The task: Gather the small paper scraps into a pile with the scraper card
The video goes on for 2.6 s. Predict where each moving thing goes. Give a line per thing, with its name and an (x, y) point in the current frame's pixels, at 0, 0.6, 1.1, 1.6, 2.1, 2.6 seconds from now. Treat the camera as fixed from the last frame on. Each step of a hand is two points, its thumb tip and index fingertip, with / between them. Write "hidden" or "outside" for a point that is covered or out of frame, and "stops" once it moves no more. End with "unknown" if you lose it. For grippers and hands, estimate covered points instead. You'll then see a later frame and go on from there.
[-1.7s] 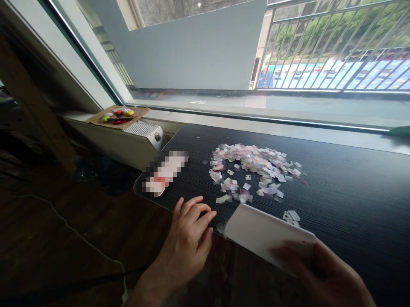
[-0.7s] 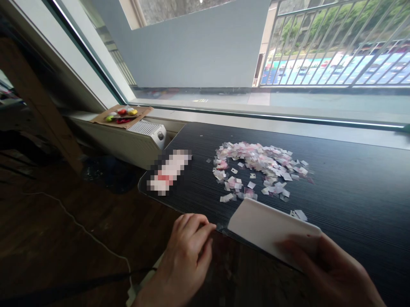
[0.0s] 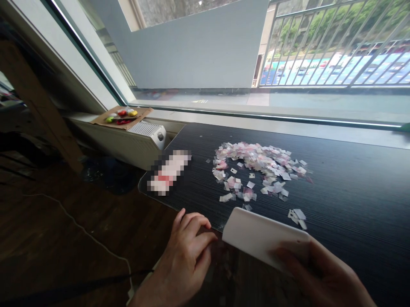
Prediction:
white plastic scraper card: (265, 240) (360, 218) (326, 230) (337, 267) (356, 269) (317, 233)
left hand: (202, 241)/(218, 241) (208, 238)/(222, 232) (212, 236)/(226, 231) (212, 236)/(226, 231) (212, 237)/(226, 232) (208, 240)/(221, 234)
right hand: (275, 247)/(274, 246) (383, 233)/(375, 230) (350, 241)/(344, 244) (363, 279)/(356, 281) (373, 280)/(372, 283) (343, 245)/(332, 245)

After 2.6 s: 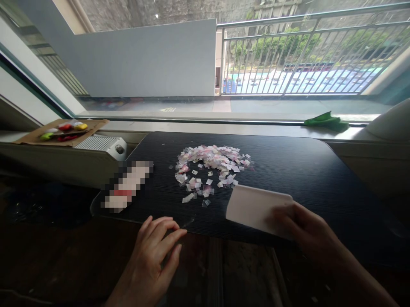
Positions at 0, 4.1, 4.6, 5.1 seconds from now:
white plastic scraper card: (259, 210) (244, 203) stops
clear plastic bin: (225, 273) hidden (239, 289) (214, 272)

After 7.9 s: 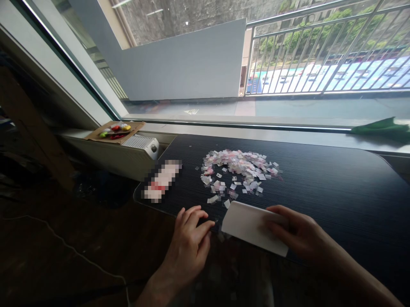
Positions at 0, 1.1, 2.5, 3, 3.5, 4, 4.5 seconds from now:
white plastic scraper card: (256, 227) (296, 216) (296, 216) (296, 216) (296, 216) (286, 218) (284, 219)
clear plastic bin: (242, 276) (262, 287) (243, 280) (242, 282) (240, 281) (244, 283) (241, 287)
left hand: (203, 231)/(216, 225) (196, 255)/(203, 248) (182, 259)/(187, 246) (185, 247)/(188, 237) (182, 238)/(180, 236) (190, 237)/(189, 234) (186, 241)/(191, 234)

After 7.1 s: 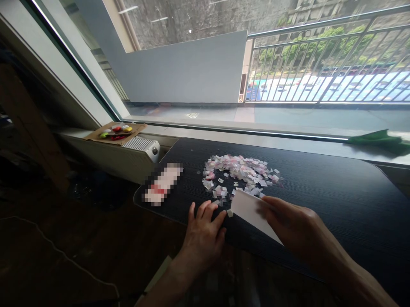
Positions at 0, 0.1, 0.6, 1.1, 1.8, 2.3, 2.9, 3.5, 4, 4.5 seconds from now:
white plastic scraper card: (256, 215) (264, 220) (260, 204) (268, 208) (311, 233) (311, 235) (258, 210) (251, 221) (251, 236) (246, 216)
left hand: (219, 226)/(225, 214) (219, 227)/(226, 215) (207, 233)/(214, 221) (202, 234)/(210, 223) (203, 237)/(211, 226) (205, 236)/(212, 225) (198, 235)/(207, 225) (197, 235)/(206, 225) stops
right hand: (262, 207)/(253, 204) (270, 212)/(261, 207) (272, 206)/(263, 199) (278, 211)/(266, 206) (316, 223)/(305, 221) (321, 228)/(310, 224) (263, 198)/(257, 195) (255, 208)/(250, 208) (254, 220)/(248, 218) (248, 203)/(244, 201)

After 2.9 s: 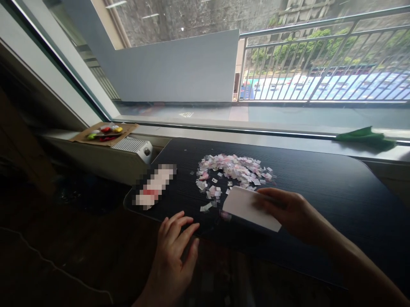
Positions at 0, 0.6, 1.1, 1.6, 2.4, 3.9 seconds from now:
white plastic scraper card: (252, 209) (245, 221) (245, 235) (240, 215) (230, 213) (266, 229)
right hand: (256, 197)/(251, 194) (249, 207)/(244, 207) (248, 220)/(242, 218) (242, 203)/(238, 201) (236, 206)/(230, 208) (276, 223)/(269, 217)

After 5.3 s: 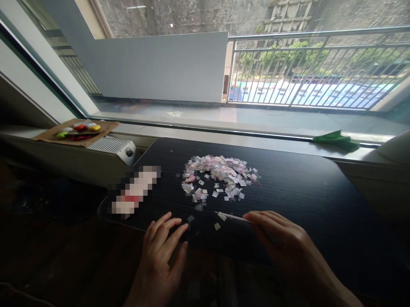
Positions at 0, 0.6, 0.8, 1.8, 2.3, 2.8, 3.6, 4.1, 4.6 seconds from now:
white plastic scraper card: (242, 219) (253, 248) (272, 256) (277, 229) (255, 215) (253, 233) (266, 208) (263, 209) (270, 211)
right hand: (255, 225)/(242, 221) (266, 250)/(260, 237) (278, 253)/(273, 241) (289, 229)/(285, 220) (266, 215)/(261, 207) (261, 235)/(257, 222) (282, 214)/(271, 206) (274, 215)/(262, 207) (284, 215)/(272, 208)

